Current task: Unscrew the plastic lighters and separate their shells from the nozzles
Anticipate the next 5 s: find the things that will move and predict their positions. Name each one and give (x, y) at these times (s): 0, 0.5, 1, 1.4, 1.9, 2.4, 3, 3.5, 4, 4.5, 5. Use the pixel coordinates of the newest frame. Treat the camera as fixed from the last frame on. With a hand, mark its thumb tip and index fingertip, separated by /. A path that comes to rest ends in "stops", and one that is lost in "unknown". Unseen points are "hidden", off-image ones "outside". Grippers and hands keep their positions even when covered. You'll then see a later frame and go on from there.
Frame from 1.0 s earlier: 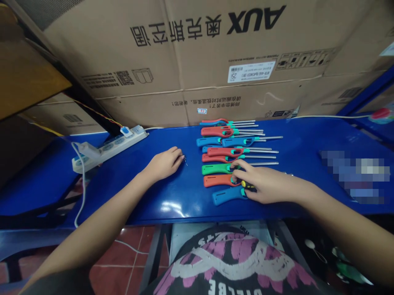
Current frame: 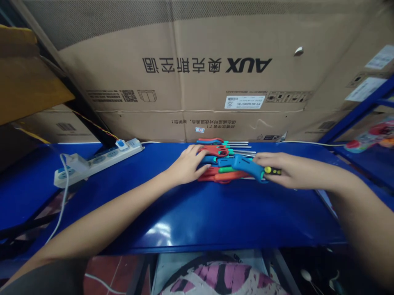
black and yellow screwdriver: (273, 170) (286, 139) (238, 141) (225, 144) (225, 142) (231, 150) (249, 173) (237, 157) (222, 145) (206, 178) (205, 187)
bunch of green, orange and blue lighters: (239, 170) (256, 135) (221, 139) (214, 143) (213, 145) (214, 145) stops
red lighter: (212, 178) (220, 180) (222, 195) (222, 197) (221, 197) (222, 202) (222, 201) (226, 203) (227, 205) (221, 212) (209, 212)
red lighter: (212, 171) (225, 173) (225, 187) (226, 190) (226, 190) (226, 194) (227, 191) (227, 193) (227, 193) hidden hidden
blue lighter: (235, 162) (233, 161) (236, 171) (241, 176) (241, 176) (241, 176) (240, 177) (225, 159) (218, 157) stops
blue lighter: (211, 160) (214, 165) (217, 171) (220, 175) (220, 175) (220, 177) (213, 177) stops
left hand: (210, 165)/(212, 155) (229, 172)/(229, 150) (230, 183)/(229, 160) (232, 186)/(228, 163) (231, 186)/(226, 161) (232, 187)/(223, 161) (211, 209)/(212, 189) (213, 208)/(215, 191) (213, 212)/(215, 192) (210, 212)/(212, 202) (211, 212)/(208, 204)
right hand: (259, 175)/(253, 177) (273, 142)/(267, 145) (238, 143)/(231, 140) (224, 147)/(219, 144) (217, 145)/(218, 140) (224, 151)/(222, 150) (247, 180)/(238, 174) (228, 163)/(221, 159) (214, 149)/(213, 149) (195, 178)/(197, 180) (192, 186)/(204, 186)

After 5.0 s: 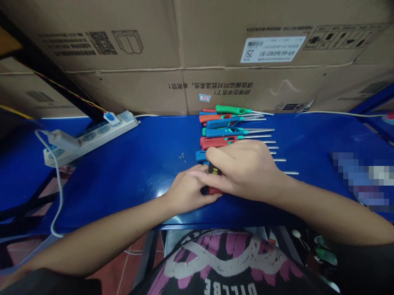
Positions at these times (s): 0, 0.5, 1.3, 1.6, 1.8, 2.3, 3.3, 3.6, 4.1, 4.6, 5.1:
black and yellow screwdriver: (214, 170) (212, 180) (218, 178) (220, 180) (220, 178) (219, 176) (219, 174) (213, 174) (220, 181) (233, 169) (229, 156)
red lighter: (215, 191) (215, 191) hidden hidden hidden hidden hidden (227, 184) (230, 188) (224, 190) (243, 194)
left hand: (218, 192)/(215, 184) (217, 192)/(217, 182) (215, 192)/(218, 186) (216, 192)/(217, 185) (216, 192)/(216, 186) (215, 191)/(213, 189) (216, 193)/(213, 191) (215, 193)/(215, 190) (215, 193)/(215, 190) (218, 194)/(216, 192) (217, 200)/(216, 197)
right hand: (198, 170)/(212, 169) (211, 186)/(211, 181) (212, 181)/(210, 174) (215, 181)/(209, 175) (213, 181)/(209, 173) (215, 181)/(206, 173) (215, 180)/(207, 171) (213, 180)/(207, 170) (219, 185)/(214, 177) (230, 177)/(230, 176) (226, 163)/(232, 163)

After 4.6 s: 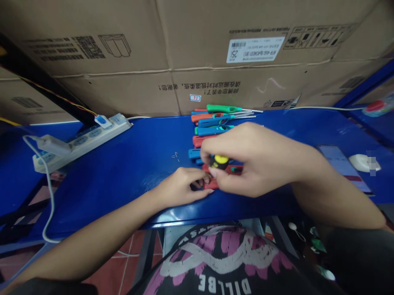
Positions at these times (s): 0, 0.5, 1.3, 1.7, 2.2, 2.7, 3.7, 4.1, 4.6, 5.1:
black and yellow screwdriver: (219, 162) (216, 151) (214, 147) (216, 146) (215, 145) (216, 143) (215, 146) (214, 147) (215, 149) (215, 152)
red lighter: (214, 184) (232, 186) stops
left hand: (211, 190)/(208, 188) (209, 196)/(209, 193) (211, 195)/(209, 190) (211, 191)/(208, 189) (213, 185)/(208, 185) (212, 193)/(207, 188) (214, 184)/(205, 184) (180, 149)/(175, 153) (176, 149)/(174, 150) (202, 170)/(199, 167)
right hand: (216, 170)/(217, 169) (214, 158)/(219, 157) (208, 153)/(213, 151) (214, 152)/(218, 152) (210, 150)/(214, 150) (212, 149)/(214, 149) (206, 153)/(202, 148) (206, 153)/(206, 148) (210, 153)/(212, 152) (209, 157)/(204, 152)

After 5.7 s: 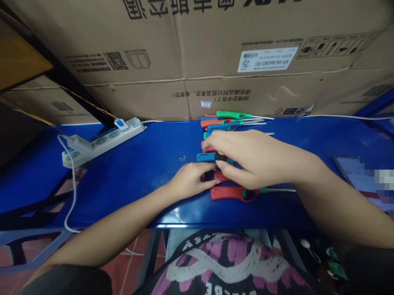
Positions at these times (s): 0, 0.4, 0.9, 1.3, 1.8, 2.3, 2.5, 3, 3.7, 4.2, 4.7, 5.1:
right hand: (217, 164)/(215, 160) (215, 160)/(212, 155) (214, 165)/(211, 160) (209, 163)/(211, 159) (212, 162)/(212, 158) (214, 162)/(206, 151) (216, 161)/(210, 152) (214, 162)/(206, 151) (213, 161)/(208, 151) (217, 163)/(214, 158) (216, 164)/(209, 160) (214, 165)/(208, 157)

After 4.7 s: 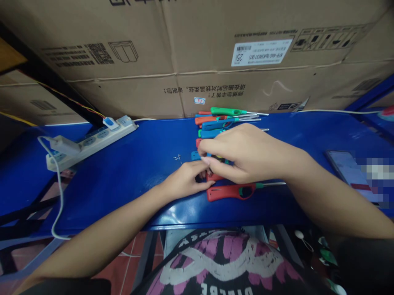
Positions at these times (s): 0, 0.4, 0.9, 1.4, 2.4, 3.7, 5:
black and yellow screwdriver: (216, 158) (216, 158) (209, 155) (237, 129) (251, 183) (296, 112) (252, 130)
red lighter: (236, 192) (236, 192) (236, 192) (236, 192) (233, 191) (283, 122) (283, 121)
red lighter: (217, 177) (214, 177) (217, 175) (232, 174) (230, 175) (280, 115) (283, 116)
blue lighter: hidden hidden hidden (224, 162) (224, 162) (221, 162) (233, 180)
blue lighter: (196, 156) (196, 156) (196, 156) (196, 156) (196, 156) (217, 153) (227, 165)
left hand: (213, 182)/(212, 176) (213, 182)/(212, 177) (213, 182)/(211, 178) (214, 183)/(212, 178) (204, 153)/(199, 155) (200, 156)/(201, 152) (215, 173)/(214, 166)
right hand: (210, 163)/(203, 159) (208, 164)/(202, 156) (209, 167)/(195, 150) (232, 146)/(225, 145) (250, 186)/(244, 183) (281, 120)/(279, 119) (236, 137)/(234, 136)

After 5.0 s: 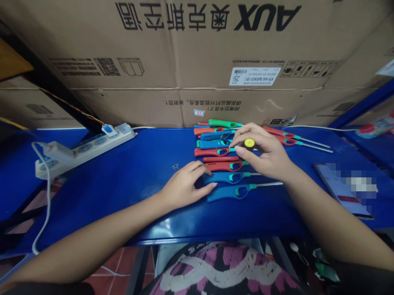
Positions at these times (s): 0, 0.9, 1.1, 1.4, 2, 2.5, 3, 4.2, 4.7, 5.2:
black and yellow screwdriver: (249, 145) (212, 151) (208, 154) (201, 159) (207, 157) (207, 159) (210, 159) stops
blue lighter: (227, 177) (214, 177) (213, 178) (213, 178) (211, 177) (210, 178) (211, 178) (212, 178) (210, 179) (214, 178)
right hand: (235, 150)/(232, 150) (200, 150)/(203, 152) (190, 151)/(207, 151) (196, 160)/(198, 157) (202, 160)/(208, 162) (203, 162)/(203, 162) (202, 163)/(206, 163) (202, 161)/(198, 155) (203, 163)/(205, 162) (202, 157)/(206, 158)

